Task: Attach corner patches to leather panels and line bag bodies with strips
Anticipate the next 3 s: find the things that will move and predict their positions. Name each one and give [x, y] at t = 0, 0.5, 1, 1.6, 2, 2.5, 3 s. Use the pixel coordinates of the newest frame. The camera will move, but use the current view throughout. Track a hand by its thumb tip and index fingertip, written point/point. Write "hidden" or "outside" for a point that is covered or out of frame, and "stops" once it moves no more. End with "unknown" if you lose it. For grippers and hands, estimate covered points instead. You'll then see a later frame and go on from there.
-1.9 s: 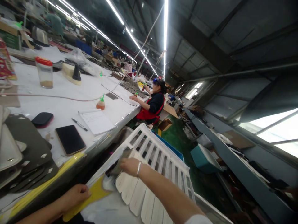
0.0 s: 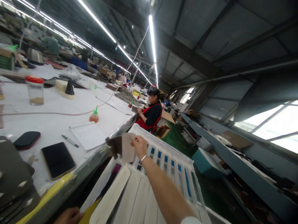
cream lining strip with dark flap: [124, 147] [125, 134] [144, 206] outside outside hidden outside
yellow plastic scraper: [88, 213] [87, 216] outside outside outside hidden hidden
left hand: [87, 207]/[78, 218] [82, 213]/[80, 218] outside outside/[103, 222] outside unknown
right hand: [136, 133]/[137, 138] [141, 119]/[141, 121] [164, 173]/[160, 169] [139, 204]/[125, 211] outside unknown

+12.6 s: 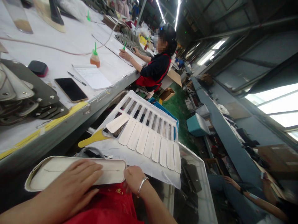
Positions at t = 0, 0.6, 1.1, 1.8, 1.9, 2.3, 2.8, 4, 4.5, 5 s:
cream lining strip with dark flap: [77, 172] [74, 173] [72, 174] [73, 173] [73, 172] [72, 172] [72, 173] [87, 171] stops
olive leather bag body with cream rim: [76, 177] [73, 178] [71, 179] [72, 178] [72, 177] [72, 176] [72, 177] [86, 175] stops
left hand: [93, 184]/[103, 172] [110, 183]/[118, 175] [110, 182]/[117, 174] [108, 198]/[118, 175] [107, 199]/[119, 175] [107, 196]/[119, 174] [110, 183]/[118, 174] [62, 163]/[58, 155] [47, 160]/[39, 173] [43, 154]/[41, 170]
right hand: [126, 171]/[124, 186] [124, 170]/[123, 181] [123, 173]/[122, 180] [125, 173]/[124, 176] [125, 173]/[124, 175] [122, 169]/[124, 173] [123, 173]/[123, 177] [121, 170]/[122, 180] stops

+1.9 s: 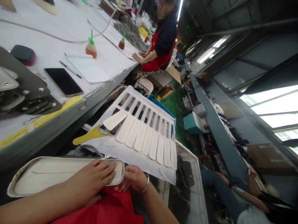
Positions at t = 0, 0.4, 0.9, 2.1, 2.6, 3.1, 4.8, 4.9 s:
cream lining strip with dark flap: [67, 174] [66, 173] [66, 173] [83, 172] [82, 172] [85, 171] [76, 172] [75, 172]
olive leather bag body with cream rim: [66, 179] [65, 178] [65, 178] [82, 176] [81, 176] [83, 176] [76, 176] [75, 177]
left hand: [105, 200]/[117, 175] [104, 197]/[116, 174] [108, 183]/[116, 174] [53, 165]/[48, 156] [36, 162]/[27, 176] [31, 155]/[29, 172] unknown
right hand: [124, 173]/[122, 175] [121, 170]/[122, 172] [121, 172]/[121, 176] [119, 169]/[120, 180] [119, 171]/[120, 179] [120, 170]/[121, 179] [123, 173]/[125, 180] [123, 172]/[124, 180]

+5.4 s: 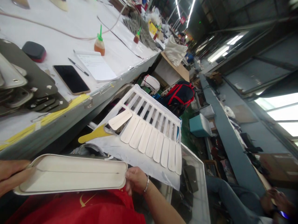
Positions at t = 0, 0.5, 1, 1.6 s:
cream lining strip with dark flap: [74, 174] [83, 174] [86, 175] [83, 172]
olive leather bag body with cream rim: [73, 178] [81, 179] [84, 181] [82, 178]
right hand: [127, 172]/[122, 179] [119, 170]/[124, 179] [120, 171]/[125, 180] [65, 195]/[68, 177]

